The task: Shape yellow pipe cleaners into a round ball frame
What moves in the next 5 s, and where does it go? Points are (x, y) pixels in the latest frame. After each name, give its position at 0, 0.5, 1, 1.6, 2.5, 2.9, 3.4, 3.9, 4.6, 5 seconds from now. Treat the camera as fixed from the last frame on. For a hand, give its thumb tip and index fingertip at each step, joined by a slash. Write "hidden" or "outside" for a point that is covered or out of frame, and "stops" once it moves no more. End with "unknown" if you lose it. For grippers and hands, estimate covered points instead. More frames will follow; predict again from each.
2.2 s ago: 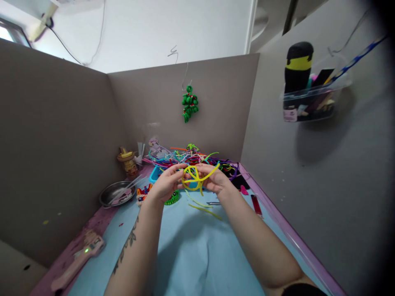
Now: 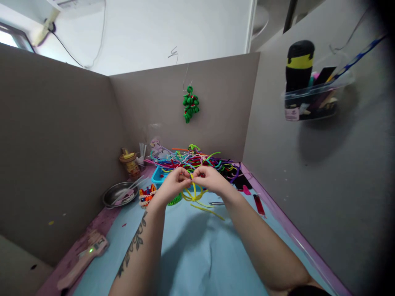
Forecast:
yellow pipe cleaner ball frame: (193, 190) (192, 184) (193, 185) (193, 175) (198, 184) (198, 181) (188, 164) (189, 166) (189, 170) (191, 172)
left hand: (193, 183)/(190, 178) (192, 176)/(184, 169) (193, 177)/(188, 172) (183, 171)/(184, 169) (193, 177)/(190, 173) (191, 175)/(187, 173) (174, 164)/(166, 161) (181, 165)/(173, 167) (181, 169)/(180, 167) (183, 171)/(182, 169)
right hand: (195, 180)/(195, 181) (194, 177)/(196, 179) (194, 178)/(194, 174) (200, 164)/(199, 161) (195, 170)/(198, 169) (197, 164)/(200, 165) (193, 174)/(193, 169) (193, 171)/(194, 173) (196, 165)/(193, 169) (200, 166)/(201, 163)

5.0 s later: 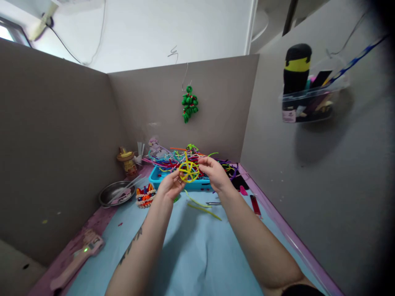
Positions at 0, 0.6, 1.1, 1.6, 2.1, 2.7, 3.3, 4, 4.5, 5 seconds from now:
yellow pipe cleaner ball frame: (189, 172) (196, 181) (196, 183) (195, 179) (195, 181) (194, 182) (191, 178) (191, 181) (190, 178) (189, 175)
left hand: (181, 170)/(180, 169) (192, 175)/(186, 167) (192, 172)/(182, 169) (192, 178)/(185, 172) (187, 176)/(188, 174) (187, 176)/(188, 174) (193, 181)/(192, 173) (192, 183)/(189, 175) (190, 183)/(188, 174) (189, 183)/(190, 166)
right hand: (198, 165)/(199, 163) (193, 176)/(194, 174) (195, 176)/(188, 172) (195, 176)/(190, 174) (195, 177)/(191, 174) (194, 177)/(195, 180) (193, 174)/(194, 179) (192, 180)/(188, 181) stops

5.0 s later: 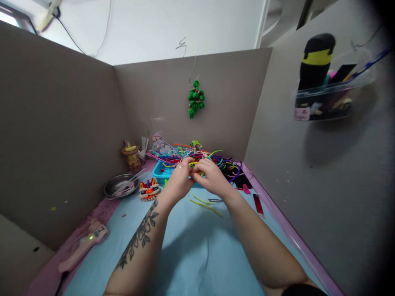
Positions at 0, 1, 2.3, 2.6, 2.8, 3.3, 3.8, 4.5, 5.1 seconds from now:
yellow pipe cleaner ball frame: (193, 171) (194, 167) (192, 183) (190, 177) (193, 167) (193, 166) (195, 163) (193, 168) (194, 173)
left hand: (193, 179)/(194, 162) (196, 176)/(192, 159) (194, 182)/(195, 157) (187, 165)/(190, 157) (184, 161)/(190, 160) (185, 168)/(183, 158) (188, 164)/(185, 157) (192, 164)/(187, 158) (181, 159)/(179, 157)
right hand: (193, 174)/(194, 177) (196, 167)/(195, 164) (196, 172)/(196, 172) (197, 167)/(198, 166) (200, 162)/(204, 161) (202, 161)/(205, 159) (204, 159)/(206, 158) (200, 164)/(202, 162) (201, 164)/(204, 161)

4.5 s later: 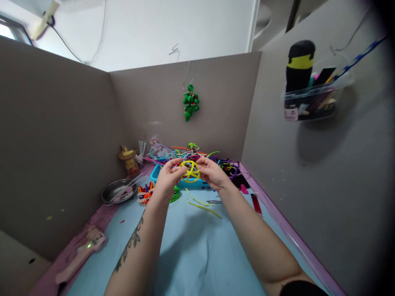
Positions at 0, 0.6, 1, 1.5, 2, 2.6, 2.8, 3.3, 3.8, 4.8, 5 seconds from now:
yellow pipe cleaner ball frame: (190, 171) (191, 175) (192, 185) stops
left hand: (188, 167)/(183, 161) (178, 162)/(176, 160) (193, 173)/(194, 173) (192, 175)/(191, 176) (192, 173)/(186, 170) (190, 171)/(181, 169) (191, 171)/(182, 169) (191, 172)/(184, 169) (195, 180)/(189, 174) (194, 183)/(187, 174) (194, 183)/(187, 175)
right hand: (197, 166)/(198, 164) (198, 167)/(201, 163) (194, 174)/(197, 170) (191, 174)/(196, 172) (189, 173)/(190, 171) (188, 174)/(187, 174) (189, 175)/(187, 176) (192, 174)/(193, 180) (192, 173)/(193, 177) (194, 178)/(189, 179) (194, 179)/(189, 179)

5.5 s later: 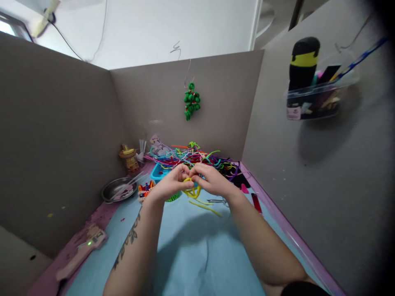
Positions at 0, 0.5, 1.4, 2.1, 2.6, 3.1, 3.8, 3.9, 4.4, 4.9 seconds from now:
yellow pipe cleaner ball frame: (193, 187) (191, 179) (189, 168) (193, 171) (196, 177) (193, 176) (194, 176) (194, 176) (192, 172) (192, 172)
left hand: (195, 185)/(190, 176) (193, 181)/(190, 168) (179, 169)/(179, 162) (183, 171)/(183, 163) (193, 173)/(194, 174) (189, 172)/(192, 174) (193, 170)/(192, 173) (192, 170)/(191, 173) (190, 168)/(189, 171) (189, 168)/(189, 173)
right hand: (194, 178)/(191, 181) (192, 172)/(192, 177) (199, 165)/(195, 164) (202, 160)/(199, 163) (196, 168)/(194, 169) (196, 170)/(193, 170) (197, 170)/(193, 172) (197, 172)/(192, 174) (194, 169)/(195, 175) (195, 168)/(193, 171)

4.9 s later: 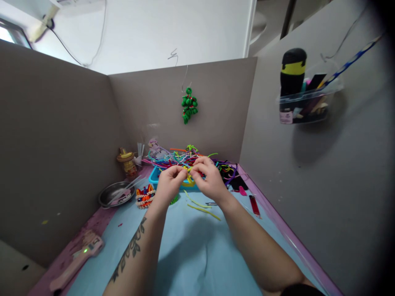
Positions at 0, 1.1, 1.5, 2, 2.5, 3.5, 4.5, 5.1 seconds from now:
yellow pipe cleaner ball frame: (190, 175) (193, 180) (192, 182) (194, 183) (196, 186) (192, 184) (191, 172) (192, 170)
left hand: (187, 171)/(187, 177) (191, 174)/(190, 179) (190, 173)/(189, 179) (191, 175)/(190, 180) (195, 179)/(194, 185) (191, 175)/(188, 182) (183, 170)/(185, 171) (186, 173)/(186, 175)
right hand: (193, 172)/(191, 175) (196, 177)/(193, 177) (194, 175)/(190, 176) (195, 176)/(193, 179) (196, 172)/(196, 174) (195, 174)/(192, 176) (198, 164)/(199, 166) (198, 165)/(201, 165)

